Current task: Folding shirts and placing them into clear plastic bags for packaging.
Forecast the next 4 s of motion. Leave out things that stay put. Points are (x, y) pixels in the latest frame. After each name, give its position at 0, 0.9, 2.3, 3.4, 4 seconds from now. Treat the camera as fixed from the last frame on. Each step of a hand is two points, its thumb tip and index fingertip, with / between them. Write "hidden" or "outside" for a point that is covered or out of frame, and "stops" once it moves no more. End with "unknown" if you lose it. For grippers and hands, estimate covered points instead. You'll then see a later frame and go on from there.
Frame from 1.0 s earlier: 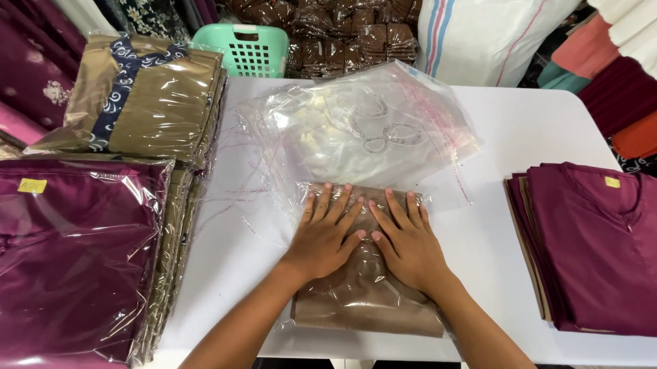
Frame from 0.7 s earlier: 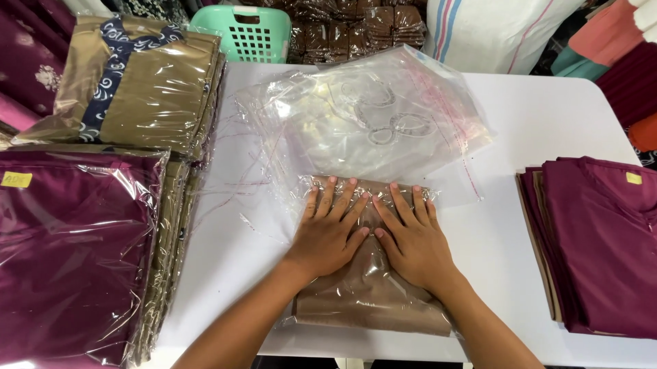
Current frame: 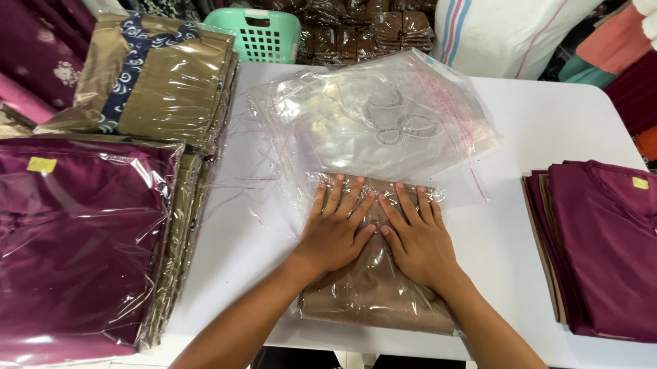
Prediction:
left hand: (374, 228)/(372, 194) (332, 202)/(306, 176) (292, 279)/(321, 272) (362, 230)/(361, 196) (383, 187)/(387, 172)
right hand: (383, 228)/(381, 198) (432, 222)/(456, 211) (475, 299)/(446, 288) (403, 267)/(395, 237) (404, 270)/(398, 239)

